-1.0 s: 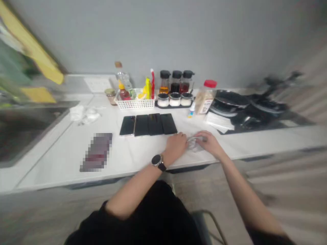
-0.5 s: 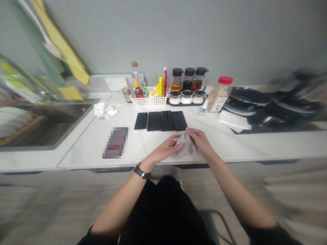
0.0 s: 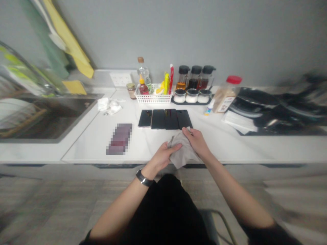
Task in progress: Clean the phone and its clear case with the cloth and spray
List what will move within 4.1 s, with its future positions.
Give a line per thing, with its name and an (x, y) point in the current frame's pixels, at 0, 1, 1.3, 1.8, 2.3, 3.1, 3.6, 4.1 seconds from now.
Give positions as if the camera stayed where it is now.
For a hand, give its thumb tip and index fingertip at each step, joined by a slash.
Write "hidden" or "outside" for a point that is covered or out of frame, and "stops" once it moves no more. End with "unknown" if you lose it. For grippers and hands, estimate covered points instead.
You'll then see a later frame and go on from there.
grey cleaning cloth: (183, 151) (172, 145) (170, 144) (172, 138) (178, 143) (174, 142) (172, 144) (172, 145)
small white spray bottle: (210, 108) (210, 105) (197, 129) (185, 141) (192, 136) (215, 119) (206, 133) hidden
left hand: (183, 145)/(183, 142) (168, 138)/(170, 139) (166, 136)/(168, 136) (180, 137)/(180, 138) (184, 139)/(182, 142) (171, 135)/(173, 136) (168, 136)/(173, 134) (166, 138)/(173, 135)
right hand: (182, 127)/(186, 138) (205, 104)/(207, 105) (194, 127)/(193, 115) (180, 145)/(179, 130) (184, 139)/(180, 133) (212, 121)/(212, 119) (203, 128)/(198, 128) unknown

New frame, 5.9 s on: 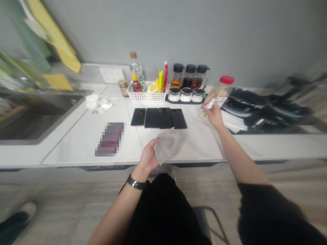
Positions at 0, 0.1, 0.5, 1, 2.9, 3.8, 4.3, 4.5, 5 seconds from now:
grey cleaning cloth: (168, 146) (168, 146) (167, 145) (167, 146) (168, 145) (178, 145) (190, 141) stops
small white spray bottle: (207, 108) (205, 108) (202, 110) stops
left hand: (161, 138)/(167, 135) (160, 139)/(167, 136) (159, 140)/(166, 135) (160, 140)/(167, 136) (160, 139)/(167, 135) (172, 138)/(179, 137) (164, 125)/(166, 121) (146, 115)/(142, 111) (146, 113)/(133, 114)
right hand: (202, 105)/(204, 104) (200, 106)/(202, 105) (199, 111)/(204, 106) (208, 112)/(208, 112) (201, 98)/(196, 103) (200, 123)/(195, 126) (199, 133)/(201, 132) (205, 131)/(204, 129) (207, 130)/(206, 129)

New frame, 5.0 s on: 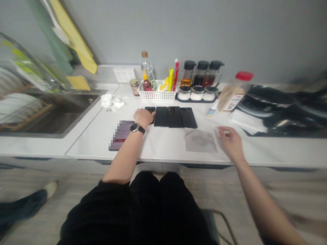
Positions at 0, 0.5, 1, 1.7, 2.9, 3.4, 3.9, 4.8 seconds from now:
lilac smartphone: (149, 114) (150, 112) (167, 118) (173, 119) (183, 126) (181, 126) (168, 114) (167, 115)
clear phone case: (149, 114) (150, 112) (168, 120) (174, 120) (185, 127) (182, 127) (171, 115) (171, 115)
left hand: (155, 112)/(144, 112) (155, 113)/(139, 104) (175, 118)/(169, 110) (182, 124)/(172, 118) (191, 135)/(188, 127) (189, 129)/(185, 128) (174, 109)/(171, 117) unknown
right hand: (220, 131)/(218, 129) (220, 130)/(219, 129) (193, 112)/(185, 114) (183, 109)/(175, 113) (196, 99)/(188, 115) (191, 99)/(184, 113) (173, 118)/(176, 120) (171, 130)/(167, 129)

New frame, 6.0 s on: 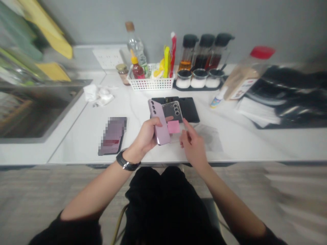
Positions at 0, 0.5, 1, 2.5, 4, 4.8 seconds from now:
lilac smartphone: (159, 122) (159, 127) (154, 137) (157, 132) (160, 137) (160, 137)
clear phone case: (173, 118) (173, 123) (169, 139) (190, 128) (178, 136) (187, 152)
small pink paper note: (173, 127) (173, 131) (152, 106) (138, 112) stops
left hand: (164, 125)/(170, 118) (162, 129)/(171, 124) (156, 137)/(165, 131) (166, 138)/(156, 122) (175, 137)/(177, 129) (185, 159)/(184, 138)
right hand: (182, 131)/(181, 120) (172, 135)/(173, 126) (156, 109)/(152, 103) (196, 111)/(193, 108) (188, 114)/(184, 111) (205, 138)/(207, 140)

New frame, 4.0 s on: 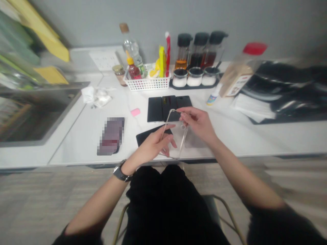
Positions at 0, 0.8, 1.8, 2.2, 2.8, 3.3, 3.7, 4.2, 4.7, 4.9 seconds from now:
grey cleaning cloth: (197, 138) (200, 133) (176, 133) (177, 111) (165, 103) (169, 103) (168, 103) (161, 112) (162, 111) (169, 105)
clear phone case: (174, 134) (184, 149) (178, 141) (176, 124) (168, 115) (169, 113) (167, 112) (169, 112) (168, 111) (167, 114)
left hand: (171, 134)/(173, 127) (181, 156)/(180, 135) (168, 130)/(183, 133) (167, 115)/(180, 116) (162, 105)/(173, 109) (162, 104)/(173, 109) (160, 101)/(170, 99) (161, 104)/(172, 101) (161, 105)/(171, 102) (162, 104)/(173, 105)
right hand: (183, 111)/(179, 109) (200, 135)/(202, 136) (180, 132)/(172, 136) (176, 116)/(171, 118) (166, 112)/(163, 114) (168, 111)/(164, 114) (171, 111)/(169, 114) (163, 121)/(162, 123) (164, 117)/(161, 120) (171, 106)/(168, 108)

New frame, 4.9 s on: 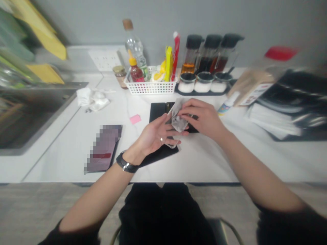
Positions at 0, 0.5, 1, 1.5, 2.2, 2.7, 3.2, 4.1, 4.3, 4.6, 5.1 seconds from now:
grey cleaning cloth: (178, 116) (167, 130) (173, 118) (180, 111) (185, 110) (186, 111) (183, 120) (179, 116) (169, 134) (186, 110) (179, 122)
left hand: (168, 113)/(180, 114) (167, 113)/(177, 112) (168, 113)/(181, 114) (169, 112)/(182, 116) (170, 111)/(182, 109) (173, 115)/(186, 116) (170, 114)/(183, 115) (171, 113)/(184, 113) (168, 112)/(177, 106) (171, 113)/(182, 110) (168, 112)/(178, 108)
right hand: (180, 116)/(176, 118) (169, 130)/(169, 131) (175, 123)/(169, 123) (179, 114)/(180, 108) (184, 110)/(178, 107) (184, 110)/(179, 112) (179, 120)/(179, 122) (177, 116)/(176, 119) (169, 130)/(170, 133) (186, 107)/(185, 110) (176, 121)/(177, 125)

